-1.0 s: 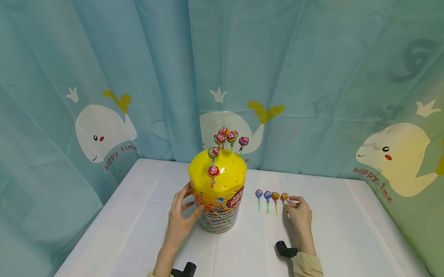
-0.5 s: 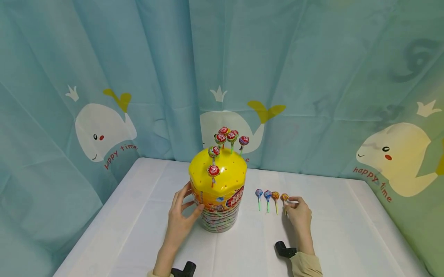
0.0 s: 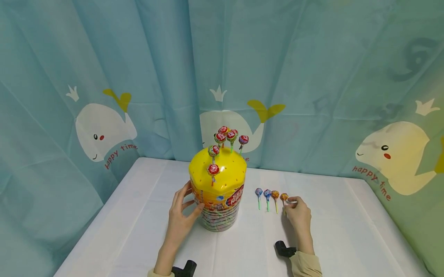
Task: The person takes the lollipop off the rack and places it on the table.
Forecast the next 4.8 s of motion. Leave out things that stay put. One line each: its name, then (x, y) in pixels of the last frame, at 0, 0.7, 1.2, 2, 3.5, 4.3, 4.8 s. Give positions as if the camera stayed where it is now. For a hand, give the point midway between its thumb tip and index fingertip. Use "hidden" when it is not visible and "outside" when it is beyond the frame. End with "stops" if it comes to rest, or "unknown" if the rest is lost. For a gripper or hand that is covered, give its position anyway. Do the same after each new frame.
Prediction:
orange lollipop with red stick: (213, 171) (213, 171) (213, 171) (213, 171) (236, 169) (286, 179) (300, 185)
right hand: (289, 205) (282, 189) (259, 179) (225, 177) (236, 172) (286, 182) (301, 189)

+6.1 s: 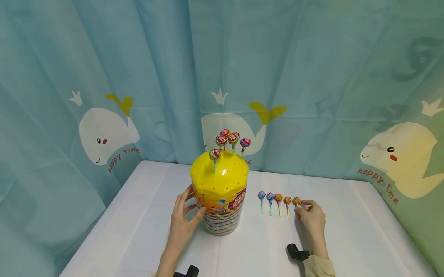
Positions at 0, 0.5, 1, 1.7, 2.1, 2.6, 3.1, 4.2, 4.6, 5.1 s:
green and pink lollipop: (215, 155) (215, 155) (215, 155) (215, 155) (215, 155) (215, 155) (215, 155) (215, 151) (228, 157) (259, 175)
right hand: (302, 207) (302, 208) (304, 208) (283, 187) (259, 177) (236, 168) (218, 162) (216, 156) (227, 162) (258, 177)

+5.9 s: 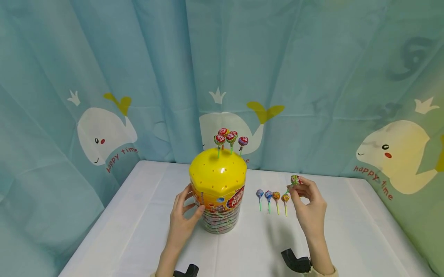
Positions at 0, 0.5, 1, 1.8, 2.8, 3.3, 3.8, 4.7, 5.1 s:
green and pink lollipop: (295, 181) (303, 183) (304, 191) (304, 202) stops
right hand: (294, 184) (304, 188) (306, 198) (310, 207) (311, 204) (298, 189) (273, 170) (247, 149) (242, 147)

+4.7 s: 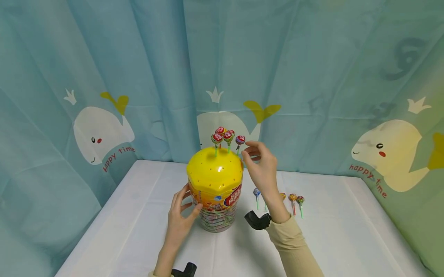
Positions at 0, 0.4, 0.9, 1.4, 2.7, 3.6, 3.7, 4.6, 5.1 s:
purple lollipop with green stick: (240, 141) (240, 141) (240, 140) (242, 137) (270, 183) (263, 205) (263, 206) (259, 213) (258, 212)
right hand: (244, 148) (240, 145) (239, 146) (242, 142) (268, 191) (264, 214) (263, 216) (261, 220) (261, 221)

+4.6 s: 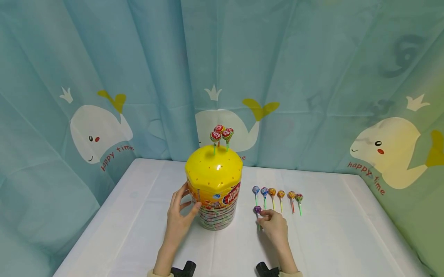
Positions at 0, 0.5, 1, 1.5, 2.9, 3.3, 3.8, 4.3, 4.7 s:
green and red lollipop: hidden hidden hidden hidden (227, 135) (227, 135) (230, 130) (247, 142) (262, 163)
right hand: (260, 218) (260, 219) (262, 216) (257, 196) (226, 143) (227, 141) (230, 136) (245, 149) (259, 171)

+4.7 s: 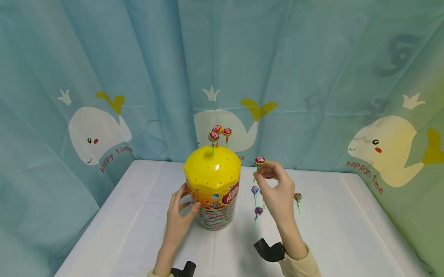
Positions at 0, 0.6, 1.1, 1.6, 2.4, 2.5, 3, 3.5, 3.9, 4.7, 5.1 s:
green and red lollipop: (260, 162) (273, 189) (273, 199) (268, 207) (267, 211) (265, 211) (266, 212) (266, 212) (266, 212) hidden hidden
right hand: (257, 171) (270, 197) (271, 207) (270, 216) (269, 219) (269, 219) (269, 220) (270, 212) (267, 198) (247, 171) (235, 158)

